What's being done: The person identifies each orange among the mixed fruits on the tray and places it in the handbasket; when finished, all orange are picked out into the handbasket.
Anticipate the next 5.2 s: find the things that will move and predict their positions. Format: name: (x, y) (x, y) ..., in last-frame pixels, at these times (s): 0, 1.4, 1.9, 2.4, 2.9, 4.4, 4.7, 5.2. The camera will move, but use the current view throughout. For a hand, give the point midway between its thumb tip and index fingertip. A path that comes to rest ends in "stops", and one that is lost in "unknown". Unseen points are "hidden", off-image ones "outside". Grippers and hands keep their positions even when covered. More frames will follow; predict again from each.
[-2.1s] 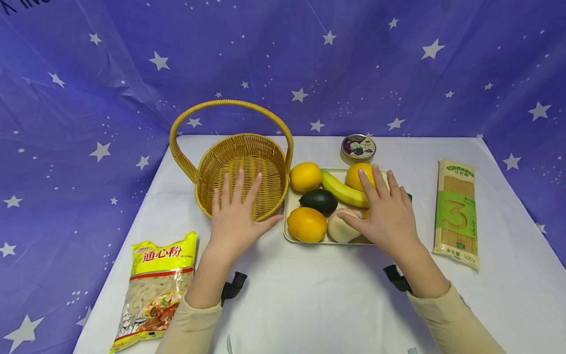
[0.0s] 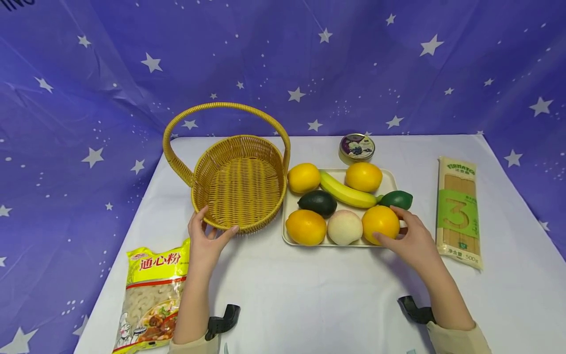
orange: (380, 224) (304, 189) (259, 194) (233, 200) (227, 206) (236, 208) stops
right hand: (383, 221) (305, 186) (257, 191) (229, 195) (222, 204) (304, 157) (361, 147) (377, 161)

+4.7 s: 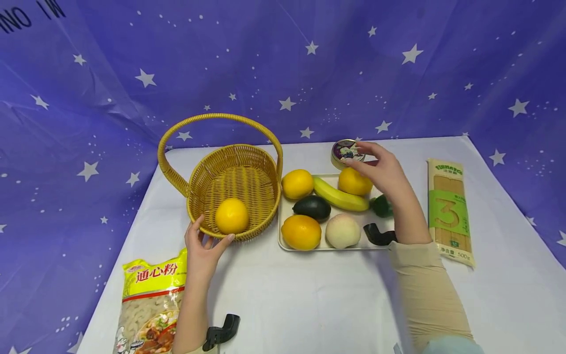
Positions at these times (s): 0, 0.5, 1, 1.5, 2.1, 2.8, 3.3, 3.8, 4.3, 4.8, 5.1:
orange: (355, 182) (355, 182) (354, 180) (353, 180) (349, 172) (292, 183) (254, 198) (251, 201) (253, 199) (241, 168) (241, 168)
right hand: (350, 151) (367, 165) (353, 171) (351, 172) (348, 163) (287, 174) (249, 193) (246, 196) (245, 196) (246, 200) (263, 197)

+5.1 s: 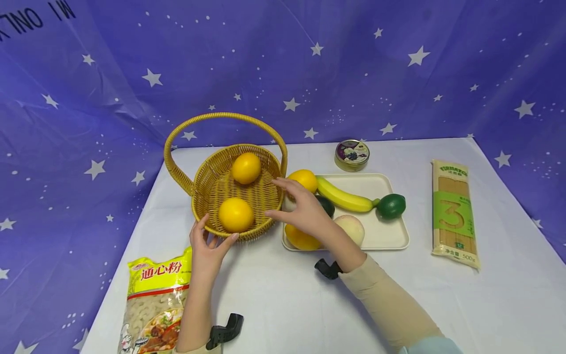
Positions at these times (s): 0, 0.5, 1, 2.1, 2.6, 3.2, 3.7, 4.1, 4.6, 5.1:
orange: (302, 236) (302, 236) (304, 232) (304, 227) (275, 195) (257, 196) (261, 195) stops
right hand: (267, 196) (308, 212) (300, 224) (295, 222) (266, 187) (249, 189) (253, 194) (278, 178) (303, 171) (296, 177)

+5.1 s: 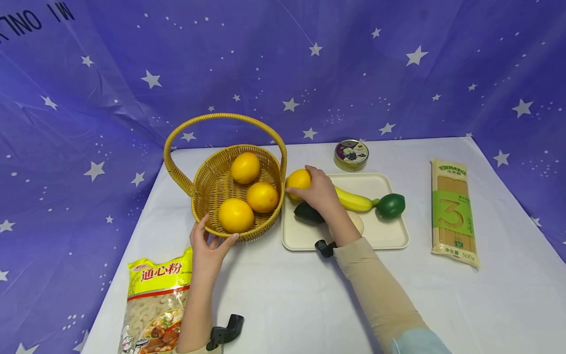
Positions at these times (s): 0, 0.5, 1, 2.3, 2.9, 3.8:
orange: (300, 183) (299, 182) (299, 181) (253, 188) (225, 180) (224, 191)
right hand: (296, 177) (297, 179) (298, 177) (253, 183) (221, 176) (223, 177)

